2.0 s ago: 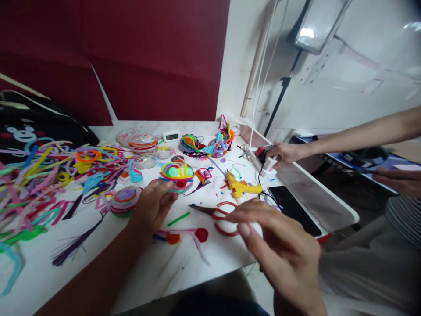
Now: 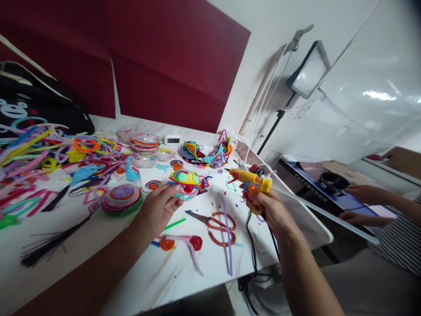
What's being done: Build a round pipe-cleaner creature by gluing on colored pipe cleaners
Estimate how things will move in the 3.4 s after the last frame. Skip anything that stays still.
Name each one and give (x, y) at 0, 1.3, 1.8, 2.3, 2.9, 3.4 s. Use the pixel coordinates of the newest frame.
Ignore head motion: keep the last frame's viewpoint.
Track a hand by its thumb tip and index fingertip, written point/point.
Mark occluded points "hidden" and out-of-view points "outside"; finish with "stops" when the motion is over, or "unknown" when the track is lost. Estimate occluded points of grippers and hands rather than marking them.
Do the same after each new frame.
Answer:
multicolored round pipe-cleaner creature: (185, 183) (179, 185) (181, 184) (200, 178) (244, 175) (219, 179)
yellow hot glue gun: (252, 183) (223, 206) (248, 204) (272, 200) (261, 206) hidden
left hand: (184, 187)/(169, 196) (178, 185)/(167, 190) (178, 186)/(166, 191) (196, 181)/(184, 188) (244, 174)/(235, 184) (220, 182)/(208, 190)
right hand: (251, 195)/(249, 194) (217, 221)/(213, 216) (240, 213)/(235, 213) (265, 208)/(263, 211) (256, 213)/(253, 220) unknown

